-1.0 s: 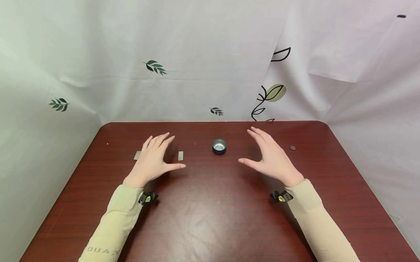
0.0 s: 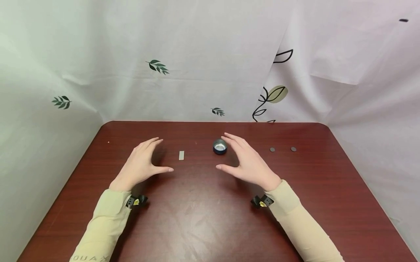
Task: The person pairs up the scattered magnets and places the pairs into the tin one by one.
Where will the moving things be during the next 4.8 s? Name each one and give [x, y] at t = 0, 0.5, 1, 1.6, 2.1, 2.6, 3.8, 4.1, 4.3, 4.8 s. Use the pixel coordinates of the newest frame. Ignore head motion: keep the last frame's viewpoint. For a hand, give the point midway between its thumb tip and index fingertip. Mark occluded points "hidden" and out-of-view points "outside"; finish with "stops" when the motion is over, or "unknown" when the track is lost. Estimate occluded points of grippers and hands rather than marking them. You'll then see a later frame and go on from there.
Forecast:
silver rectangular magnet: [138, 154] [138, 154] [138, 154] [138, 154] [138, 154] [138, 153] [145, 156] [146, 156] [147, 157] [151, 156]
left hand: [162, 155] [154, 155] [143, 153] [132, 154] [132, 154] [132, 154] [140, 158] [140, 158] [141, 158] [146, 158]
right hand: [217, 153] [208, 153] [201, 152] [191, 148] [182, 149] [177, 152] [177, 156] [176, 157] [173, 158] [171, 159]

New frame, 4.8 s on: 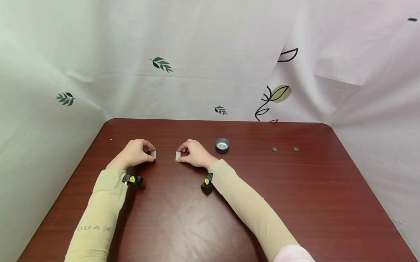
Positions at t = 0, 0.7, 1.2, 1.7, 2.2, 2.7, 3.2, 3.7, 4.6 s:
silver rectangular magnet: [178, 156] [176, 156] [171, 155] [170, 155] [163, 155] stops
left hand: [148, 155] [153, 156] [153, 156] [154, 156] [155, 156] [155, 156] [155, 156] [156, 157] [159, 156]
right hand: [173, 157] [171, 157] [167, 156] [164, 156] [164, 154] [165, 153] [167, 150] [172, 147] [194, 139]

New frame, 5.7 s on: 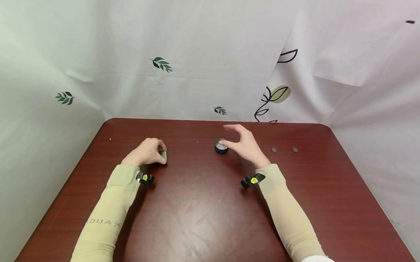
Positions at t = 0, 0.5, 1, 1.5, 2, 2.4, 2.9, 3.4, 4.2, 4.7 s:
silver rectangular magnet: [162, 155] [163, 155] [164, 155] [165, 154] [168, 153] [171, 152] [177, 155] [181, 152] [194, 151] [199, 151]
silver rectangular magnet: [165, 156] [166, 155] [167, 155] [169, 155] [171, 153] [174, 152] [180, 155] [185, 152] [197, 150] [203, 151]
small round dark blue tin: [221, 146] [221, 146] [221, 146] [222, 146] [222, 148] [222, 148] [221, 148] [220, 151] [220, 156] [220, 157]
left hand: [159, 157] [161, 157] [162, 157] [163, 158] [165, 155] [169, 154] [177, 158] [183, 155] [194, 153] [201, 154]
right hand: [219, 134] [221, 139] [219, 143] [220, 146] [220, 148] [219, 148] [218, 149] [218, 150] [218, 157] [219, 158]

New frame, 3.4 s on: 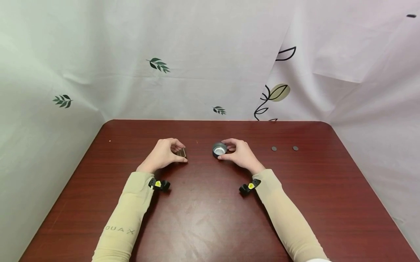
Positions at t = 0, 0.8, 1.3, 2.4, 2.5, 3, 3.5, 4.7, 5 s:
silver rectangular magnet: [180, 153] [193, 151] [198, 151] [205, 152] [206, 152] [211, 151] [212, 150] [217, 151] [218, 152]
silver rectangular magnet: [184, 153] [196, 150] [202, 151] [209, 152] [210, 151] [214, 150] [216, 149] [221, 151] [221, 152]
left hand: [182, 156] [193, 153] [200, 154] [207, 155] [208, 155] [212, 153] [213, 152] [218, 153] [219, 154]

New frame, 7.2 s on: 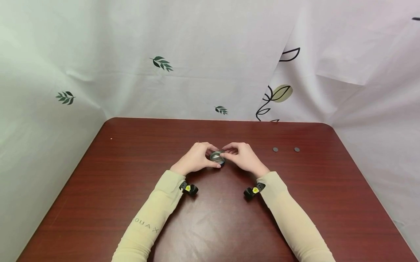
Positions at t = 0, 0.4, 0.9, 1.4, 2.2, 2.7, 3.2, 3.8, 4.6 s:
left hand: [217, 160] [217, 160] [217, 160] [221, 157] [240, 156] [250, 159] [256, 161] [265, 161] [273, 165]
right hand: [219, 153] [226, 151] [242, 149] [258, 147] [277, 147] [291, 147] [300, 149] stops

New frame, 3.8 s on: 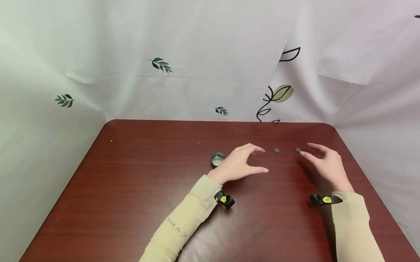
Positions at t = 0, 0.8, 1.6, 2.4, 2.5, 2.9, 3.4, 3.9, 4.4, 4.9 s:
dark round magnet: [277, 150] [277, 150] [277, 150] [278, 151] [278, 151] [279, 154] [275, 155] [269, 157] stops
dark round magnet: [298, 150] [298, 150] [298, 150] [299, 149] [298, 149] [297, 151] [293, 151] [292, 153] [283, 157] [278, 158]
left hand: [266, 162] [274, 166] [280, 151] [279, 152] [279, 153] [280, 156] [275, 157] [269, 160] stops
right hand: [305, 149] [303, 148] [302, 147] [298, 150] [298, 151] [296, 152] [293, 152] [290, 155] [281, 158] [276, 159]

